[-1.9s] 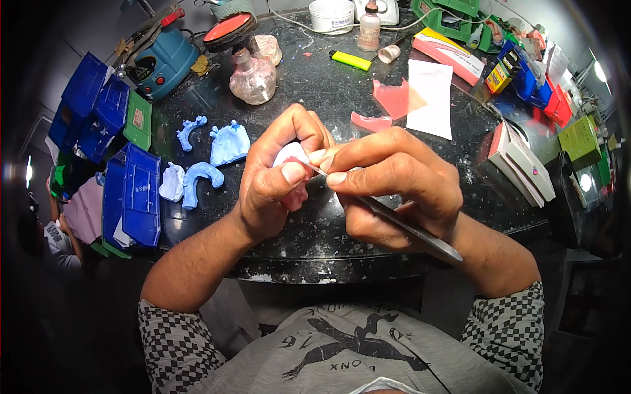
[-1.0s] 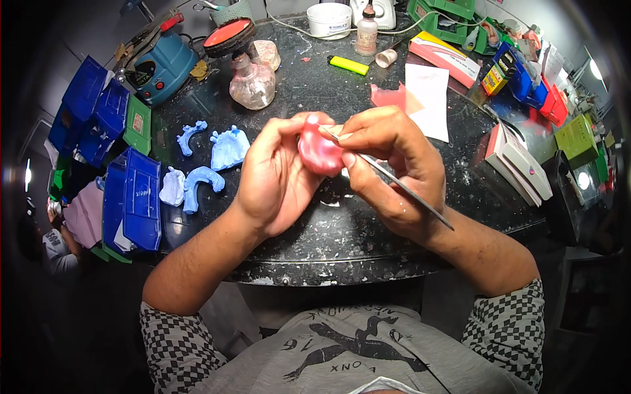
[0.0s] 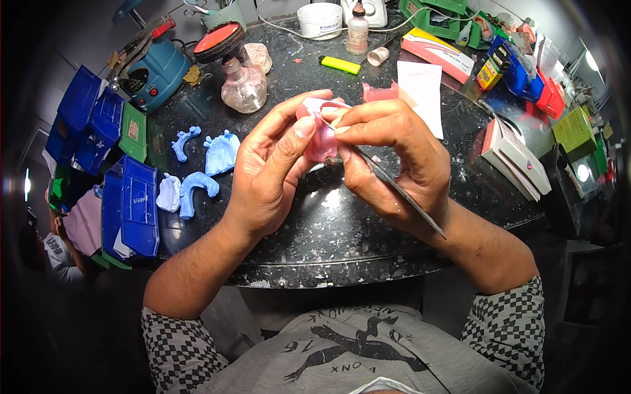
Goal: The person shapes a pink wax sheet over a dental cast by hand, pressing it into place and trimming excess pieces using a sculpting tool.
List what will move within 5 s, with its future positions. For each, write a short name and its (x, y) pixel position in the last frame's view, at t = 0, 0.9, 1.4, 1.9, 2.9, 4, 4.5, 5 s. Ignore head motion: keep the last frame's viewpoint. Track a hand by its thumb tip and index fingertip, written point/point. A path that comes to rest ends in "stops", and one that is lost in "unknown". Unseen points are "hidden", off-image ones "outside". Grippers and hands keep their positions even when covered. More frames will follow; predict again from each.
dental cast covered with pink wax: (320, 133) (321, 145) (314, 162) (315, 148) (317, 147) (318, 130) (285, 129) (300, 114)
metal wax sculpting knife: (383, 176) (384, 177) (385, 181) (386, 188) (384, 181) (399, 137) (419, 136) (415, 113)
left hand: (305, 119)/(323, 93) (301, 123)/(327, 108) (291, 127)/(333, 123) (312, 141)/(330, 111) (311, 135)/(327, 113) (272, 107)/(304, 104) (265, 99)/(290, 104) (261, 94)/(304, 98)
right hand: (346, 151)/(350, 134) (344, 158)/(351, 140) (336, 169)/(352, 146) (342, 163)/(346, 146) (348, 156)/(350, 138) (362, 119)/(361, 100) (393, 107)/(358, 71) (383, 91)/(364, 94)

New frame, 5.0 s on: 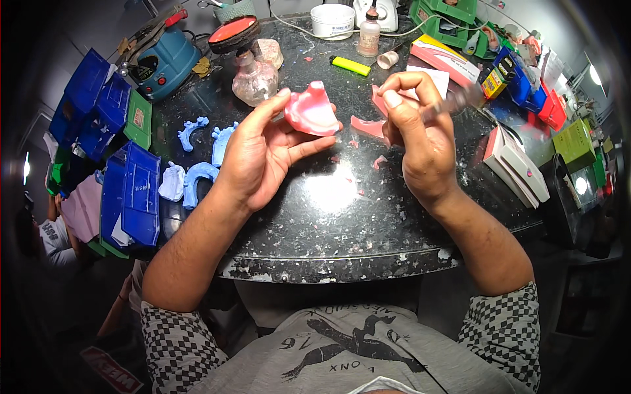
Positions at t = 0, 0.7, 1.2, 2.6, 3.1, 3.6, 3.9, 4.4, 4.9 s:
dental cast covered with pink wax: (312, 110) (290, 111) (289, 100) (330, 118) (323, 117) (322, 117) (330, 119) (330, 112) (285, 82)
metal wax sculpting knife: (426, 115) (412, 110) (413, 111) (404, 195) (388, 191) (383, 200) (379, 205) (382, 185) (438, 68)
left hand: (274, 88)/(315, 95) (253, 79)/(318, 101) (254, 80)/(314, 85) (286, 137)/(354, 121) (303, 143)/(333, 141) (287, 151)/(340, 128) (301, 140)/(338, 140) (304, 134)/(349, 113) (287, 86)/(284, 85)
right hand: (397, 92)/(377, 94) (406, 91)/(374, 112) (404, 92)/(372, 117) (341, 167)/(335, 146) (334, 162)/(332, 134) (343, 174)/(333, 148) (348, 177)/(333, 149) (361, 160)/(346, 144) (413, 70)/(420, 74)

